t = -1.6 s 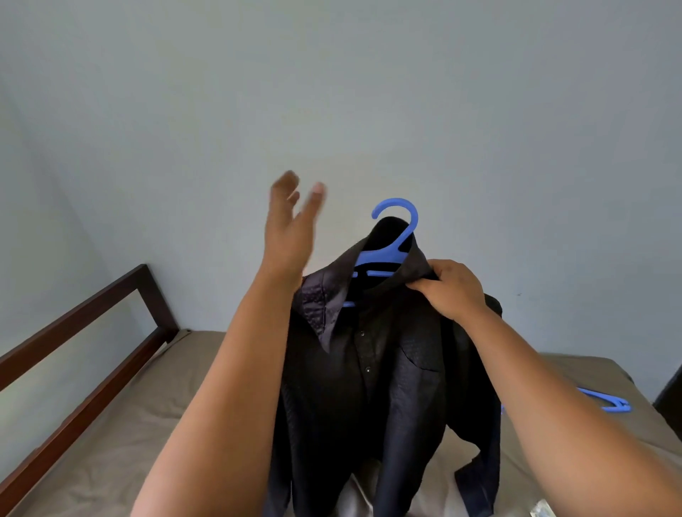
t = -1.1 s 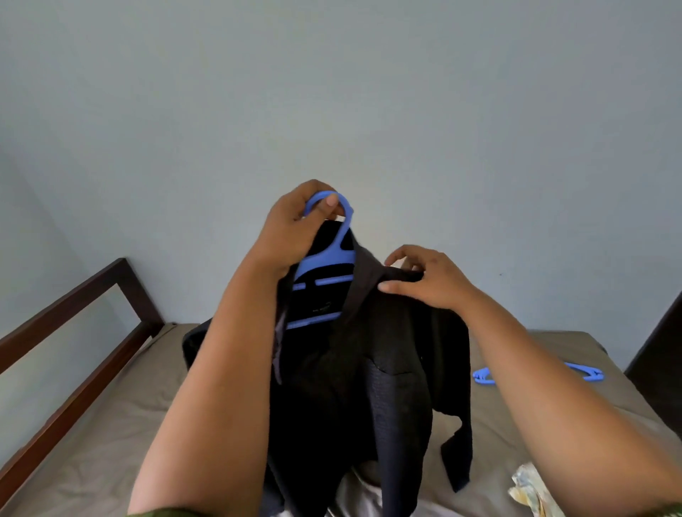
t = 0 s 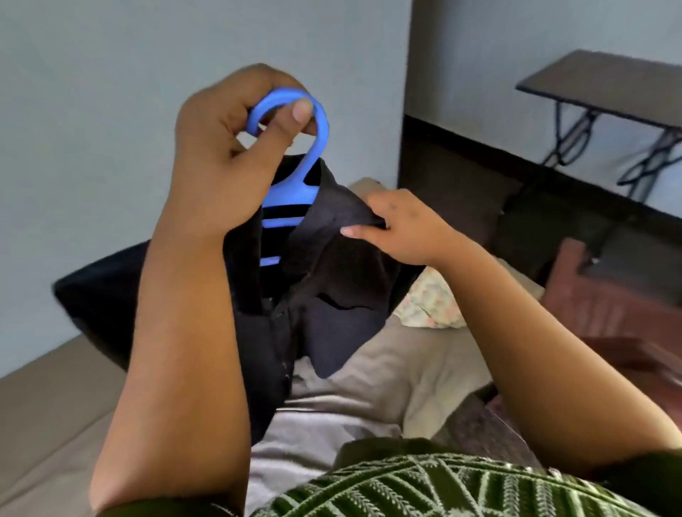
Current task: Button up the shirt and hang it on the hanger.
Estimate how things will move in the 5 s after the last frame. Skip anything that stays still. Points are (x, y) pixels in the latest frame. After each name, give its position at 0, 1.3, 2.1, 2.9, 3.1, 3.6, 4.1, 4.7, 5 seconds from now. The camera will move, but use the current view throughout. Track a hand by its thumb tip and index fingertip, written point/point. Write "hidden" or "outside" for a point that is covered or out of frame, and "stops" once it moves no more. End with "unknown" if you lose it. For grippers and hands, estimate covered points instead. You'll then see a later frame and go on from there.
black button-up shirt: (298, 304) outside outside hidden hidden hidden hidden hidden hidden
left hand: (303, 100)/(315, 114) outside unknown
right hand: (344, 228)/(354, 227) outside unknown

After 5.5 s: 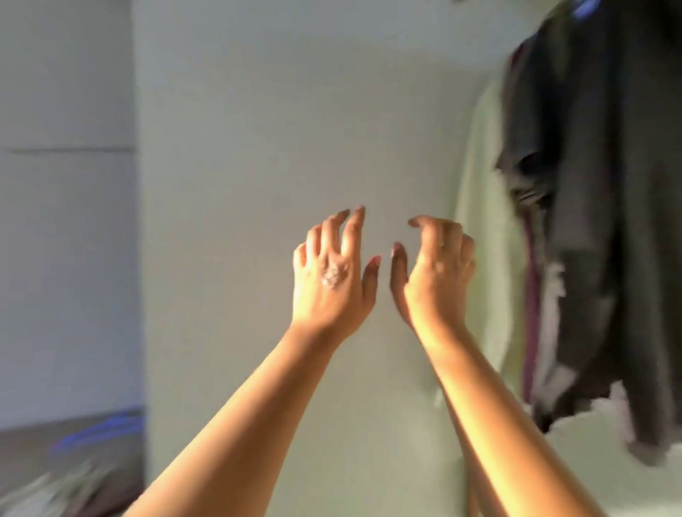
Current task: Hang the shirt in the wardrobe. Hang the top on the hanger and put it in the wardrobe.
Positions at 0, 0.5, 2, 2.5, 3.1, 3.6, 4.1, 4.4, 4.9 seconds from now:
yellow floral top: hidden (52, 507) (52, 507) (37, 511) outside outside outside outside outside
left hand: (375, 256)/(353, 211) outside outside outside outside outside outside outside outside
right hand: (399, 249)/(411, 227) outside outside (14, 501)/(34, 502) outside outside outside outside outside

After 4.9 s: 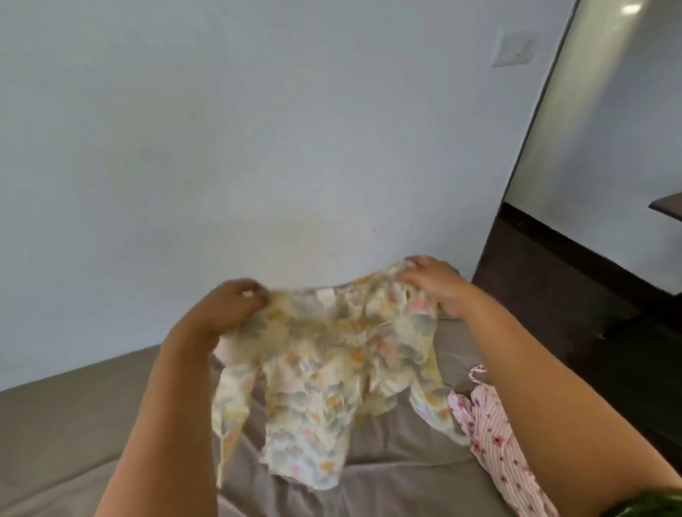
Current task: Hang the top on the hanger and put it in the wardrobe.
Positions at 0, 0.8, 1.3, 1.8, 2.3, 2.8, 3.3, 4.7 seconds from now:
yellow floral top: (330, 368) (369, 370) (370, 383) (354, 404) (332, 418) (342, 432) (341, 380) (363, 361)
blue plastic hanger: (417, 303) (406, 301) (389, 280) (393, 261) (366, 311) (336, 301) (340, 267) (279, 261)
left hand: (260, 297)/(267, 301) (336, 346)/(337, 362) (344, 334)/(342, 350) (325, 318)/(327, 326) (331, 301)/(316, 310) (286, 286)/(282, 292) (211, 279)/(220, 283) (260, 254)/(267, 252)
right hand: (398, 278)/(394, 274) (387, 330)/(383, 326) (389, 296)/(382, 289) (395, 221)/(394, 221) (306, 346)/(301, 332) (330, 320)/(336, 301) (366, 261)/(362, 264) (457, 205)/(432, 237)

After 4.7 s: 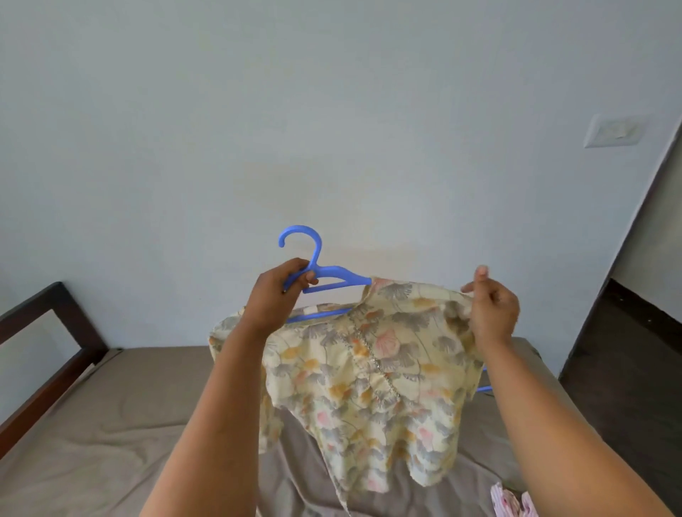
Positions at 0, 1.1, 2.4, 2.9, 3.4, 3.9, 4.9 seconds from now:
yellow floral top: (368, 373) (347, 365) (315, 372) (306, 360) (303, 359) (315, 397) outside
blue plastic hanger: (320, 279) (324, 286) (307, 267) (313, 277) (298, 274) (318, 291) outside
left hand: (311, 273)/(317, 273) (308, 279)/(311, 281) (304, 255)/(295, 264) (312, 267)/(300, 276) (302, 263)/(283, 277) (311, 288)/(304, 286) outside
right hand: (481, 267)/(459, 292) (428, 266)/(423, 269) (427, 262)/(431, 278) (383, 269)/(383, 270) (408, 279)/(407, 287) (370, 300)/(379, 305) unknown

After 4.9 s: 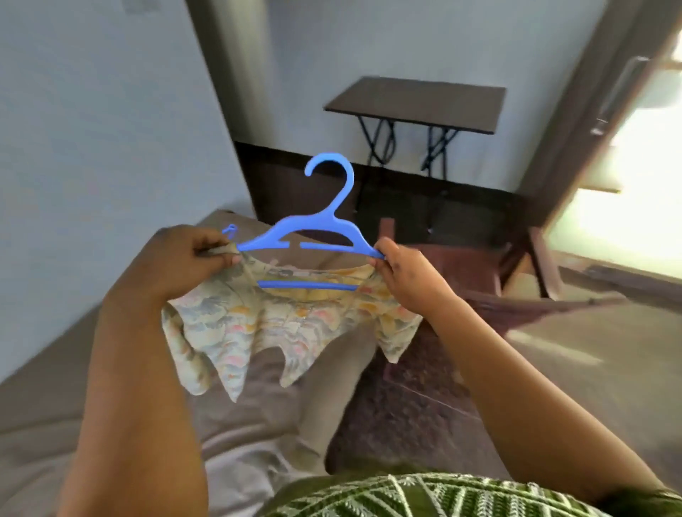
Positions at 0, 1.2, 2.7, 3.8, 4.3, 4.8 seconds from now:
yellow floral top: (293, 320) outside outside outside outside hidden
blue plastic hanger: (314, 232) outside outside outside outside hidden
left hand: (241, 259)/(239, 249) outside outside outside outside outside
right hand: (372, 260)/(379, 262) outside outside outside outside outside

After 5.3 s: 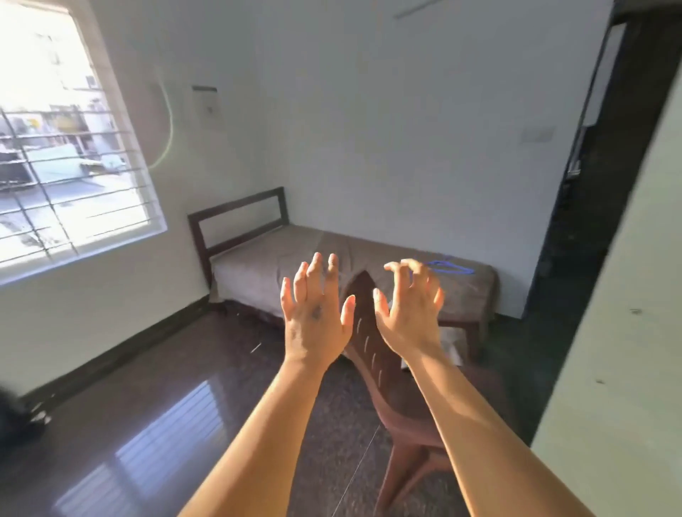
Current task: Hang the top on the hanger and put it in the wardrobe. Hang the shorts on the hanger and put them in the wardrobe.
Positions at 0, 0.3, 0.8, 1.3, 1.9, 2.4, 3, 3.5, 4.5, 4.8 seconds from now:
pink striped floral shorts: hidden (413, 299) (413, 299) (413, 299) (409, 298) (380, 262) (361, 218) (350, 199) (359, 180) (360, 178)
left hand: (349, 297)/(329, 262) (306, 297)/(291, 269) (300, 260)/(293, 249) (324, 246)/(325, 235) (367, 260)/(368, 248) (378, 242)/(379, 255) (352, 192)/(353, 197) (349, 164)/(354, 160) (349, 143)/(345, 139) (344, 135)/(342, 131)
right hand: (378, 291)/(389, 268) (329, 298)/(335, 281) (305, 263)/(309, 253) (333, 251)/(342, 248) (392, 295)/(408, 304) (379, 252)/(376, 249) (358, 193)/(362, 192) (356, 155)/(355, 160) (368, 140)/(365, 147) (372, 151)/(373, 144)

